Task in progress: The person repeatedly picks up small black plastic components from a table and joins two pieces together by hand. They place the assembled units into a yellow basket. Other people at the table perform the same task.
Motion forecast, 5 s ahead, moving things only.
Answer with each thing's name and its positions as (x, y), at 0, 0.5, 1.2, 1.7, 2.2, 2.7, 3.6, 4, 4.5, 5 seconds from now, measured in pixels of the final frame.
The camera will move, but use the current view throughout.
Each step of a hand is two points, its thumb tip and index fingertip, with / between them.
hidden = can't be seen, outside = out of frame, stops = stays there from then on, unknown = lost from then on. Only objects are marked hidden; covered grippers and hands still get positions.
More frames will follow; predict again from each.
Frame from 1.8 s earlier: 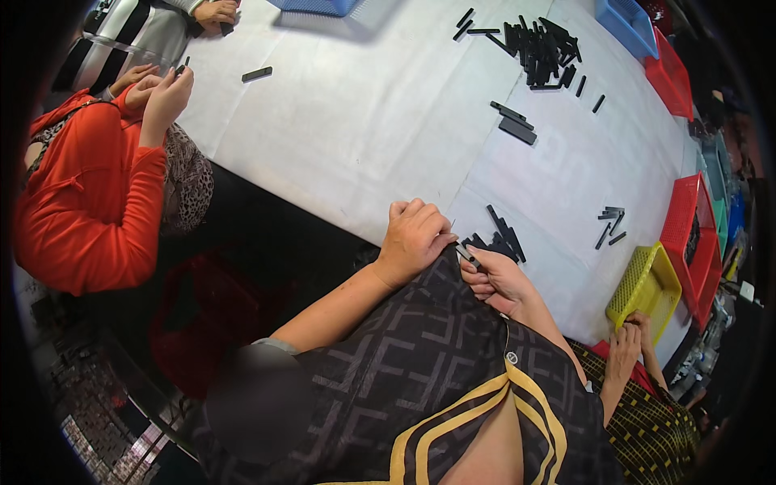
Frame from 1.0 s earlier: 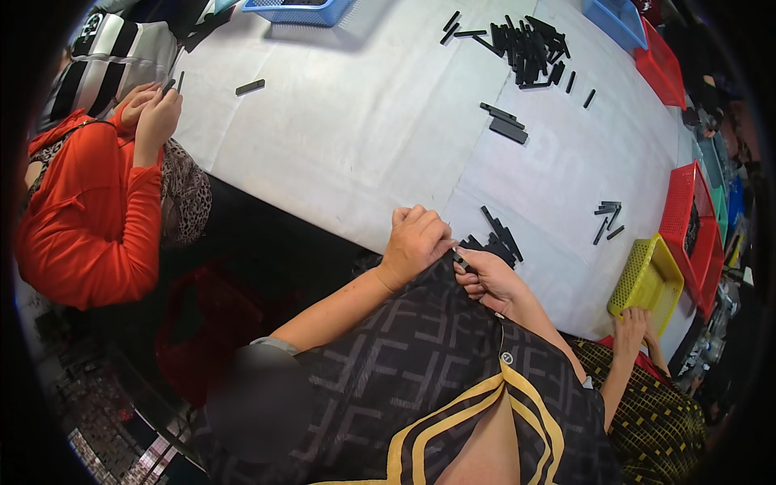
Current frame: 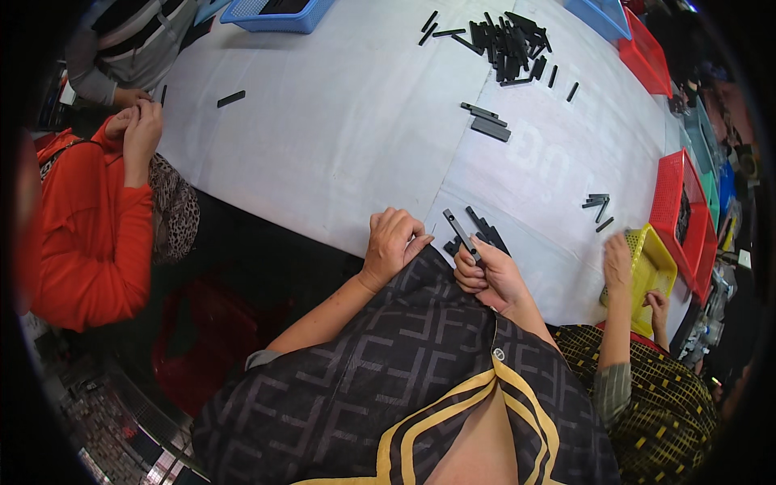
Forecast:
black plastic stick: (462, 235) (567, 231) (593, 205) stops
black plastic stick: (479, 110) (479, 110) (490, 120) (517, 206) (514, 228) (444, 253) (452, 257) (471, 252) (454, 252) (452, 261)
left hand: (432, 238)/(418, 236) (427, 198)/(418, 192) (467, 133)/(467, 136) (488, 215)/(490, 228) (432, 267)/(429, 247) (434, 253)/(423, 248) (427, 244)/(410, 247) (434, 249)/(420, 250) (435, 245)/(423, 248) (445, 250)/(430, 248)
right hand: (475, 234)/(476, 262) (573, 232)/(560, 237) (537, 201)/(520, 198) (512, 213)/(497, 207) (521, 220)/(509, 238) (442, 254)/(432, 248) (454, 241)/(445, 262) (476, 240)/(468, 262) (455, 242)/(448, 251) (444, 242)/(445, 255)

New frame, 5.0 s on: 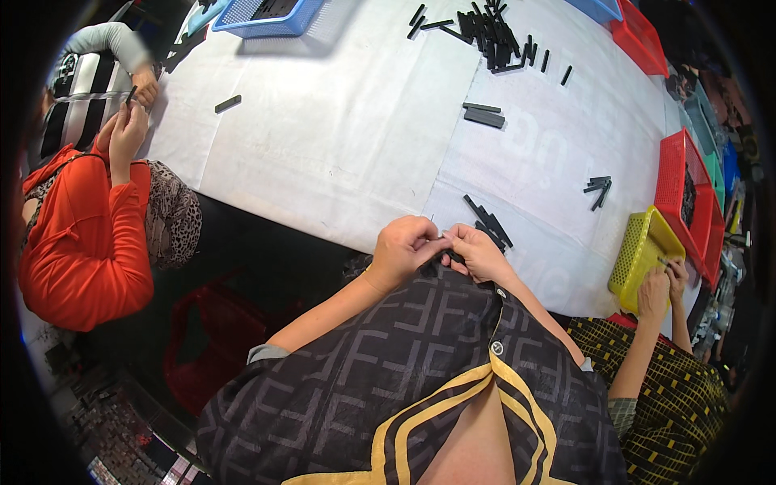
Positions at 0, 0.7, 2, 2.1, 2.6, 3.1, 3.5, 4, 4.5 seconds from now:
black plastic stick: (451, 250) (439, 235) (470, 225) (467, 227) (456, 243) (457, 244) (456, 243) (454, 247) (449, 249)
right hand: (444, 232)/(445, 245) (450, 242)/(443, 234) (492, 244)/(500, 215) (488, 246)/(494, 217) (458, 251)/(462, 233) (464, 251)/(467, 239) (463, 255)/(462, 239) (454, 261)/(452, 250) (456, 261)/(451, 257)

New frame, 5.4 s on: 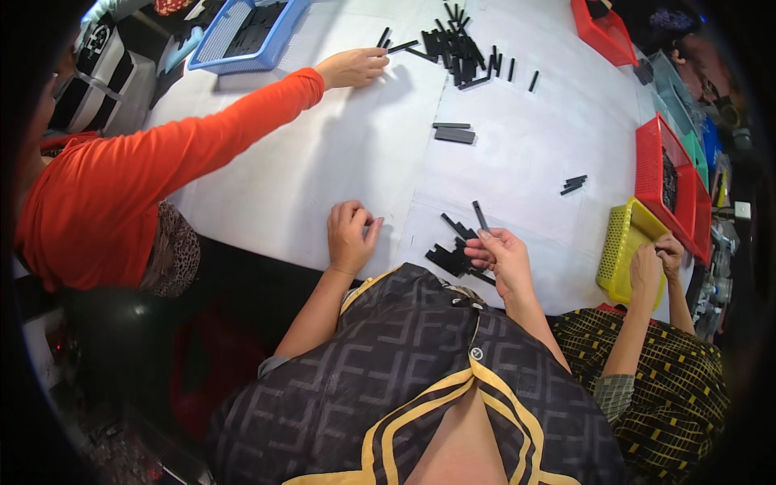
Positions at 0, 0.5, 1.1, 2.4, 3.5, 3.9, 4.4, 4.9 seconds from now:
black plastic stick: (481, 219) (582, 227) (582, 227) (582, 227) hidden hidden hidden hidden
black plastic stick: (451, 125) (451, 125) (449, 126) (427, 238) (437, 254) (446, 262) (468, 235) (417, 268)
black plastic stick: (456, 131) (456, 131) (448, 131) (462, 148) stops
left hand: (378, 221)/(368, 223) (378, 218)/(369, 219) (374, 223)/(367, 225) (402, 282)/(397, 279) (404, 241)/(397, 244) (424, 243)/(420, 239) (425, 264)/(420, 237) (418, 271)/(406, 261)
right hand: (484, 231)/(481, 234) (571, 207)/(573, 213) (458, 144)/(459, 123) (433, 236)/(421, 232) (450, 247)/(431, 245) (448, 247)/(433, 260) (470, 230)/(457, 240) (422, 252)/(414, 259)

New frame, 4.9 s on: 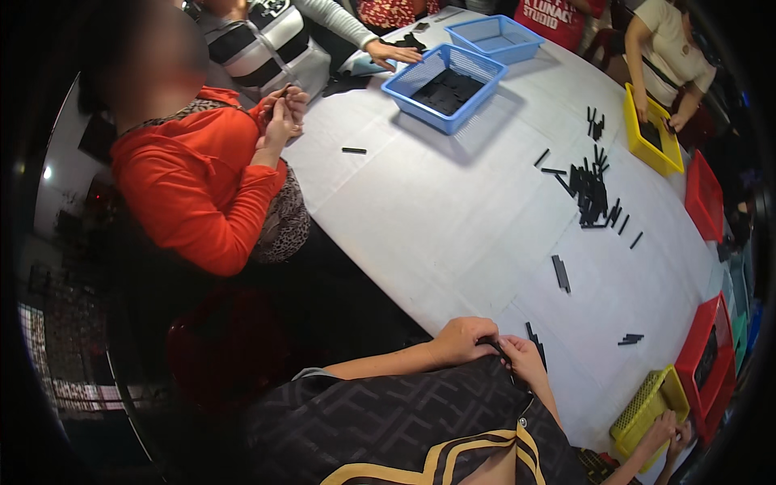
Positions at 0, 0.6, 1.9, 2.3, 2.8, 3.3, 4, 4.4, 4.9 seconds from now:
black plastic stick: (496, 347) (498, 351) (512, 354) (511, 352) (534, 335) (530, 342) (571, 334) (627, 357) (631, 359)
left hand: (493, 350)/(489, 339) (496, 343)/(476, 335) (503, 352)/(485, 345) (496, 341)/(478, 336) (512, 319)/(507, 326) (511, 321)/(507, 327) (507, 305)/(500, 304) (545, 275)/(561, 260) (550, 286)/(554, 280)
right hand: (500, 339)/(491, 342) (500, 355)/(490, 356) (497, 363)/(495, 345) (499, 366)/(496, 351) (509, 360)/(515, 337) (506, 366)/(513, 341) (558, 351)/(559, 343) (621, 360)/(622, 361) (564, 316)/(569, 313)

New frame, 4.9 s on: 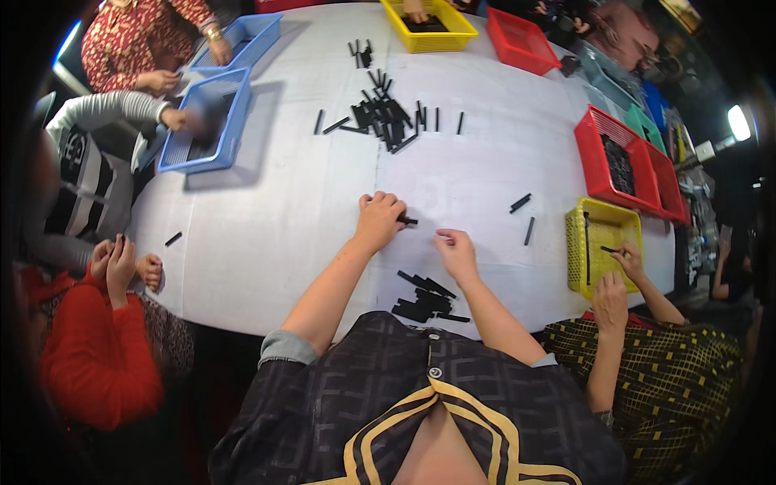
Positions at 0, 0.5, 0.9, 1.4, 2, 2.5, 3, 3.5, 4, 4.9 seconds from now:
black plastic stick: (405, 219) (415, 250) (413, 261) (378, 305) (376, 322) (380, 319) (384, 315) stops
left hand: (403, 224)/(402, 217) (420, 245)/(419, 248) (405, 265)/(410, 262) (375, 293)/(374, 276) (384, 326)/(375, 321) (384, 320)/(374, 317) (387, 315)/(378, 313) (383, 314)/(373, 314) stops
right hand: (437, 240)/(440, 233) (440, 238)/(429, 240) (439, 243)/(428, 248) (392, 305)/(383, 303) (385, 312)/(382, 320) (394, 315)/(388, 324) (392, 313)/(386, 322) (396, 327)/(385, 318) (397, 323)/(389, 318) (394, 315)/(394, 325)

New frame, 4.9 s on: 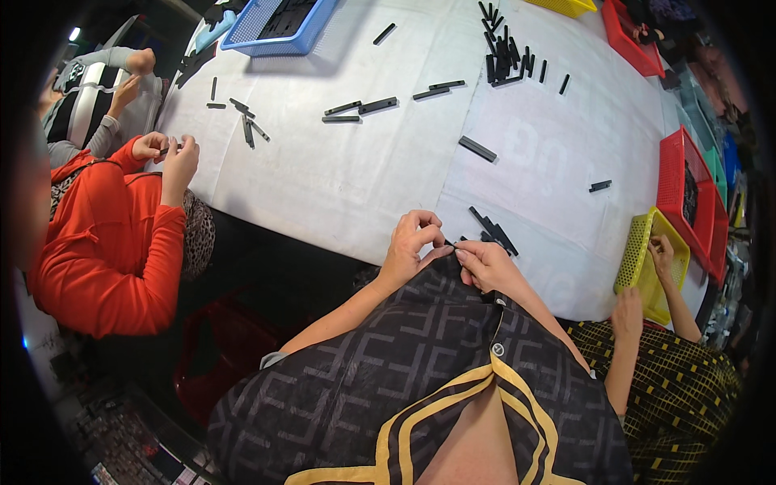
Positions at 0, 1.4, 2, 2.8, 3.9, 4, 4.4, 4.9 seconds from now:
black plastic stick: (453, 246) (539, 203) (593, 194) (594, 188) stops
black plastic stick: (478, 147) (478, 147) (472, 155) (511, 193) (510, 206) (506, 202) (498, 205) (514, 217)
left hand: (445, 246)/(434, 245) (438, 204)/(431, 199) (463, 161)/(461, 152) (504, 193)/(494, 189) (507, 173)/(505, 178) (509, 179)/(507, 186) (498, 175)/(495, 181) (508, 171)/(508, 196)
right hand: (459, 253)/(453, 264) (548, 209)/(532, 198) (597, 199)/(591, 191) (525, 198)/(521, 231) (513, 209)/(501, 232) (507, 206)/(493, 225) (501, 215)/(490, 238) (515, 205)/(510, 236)

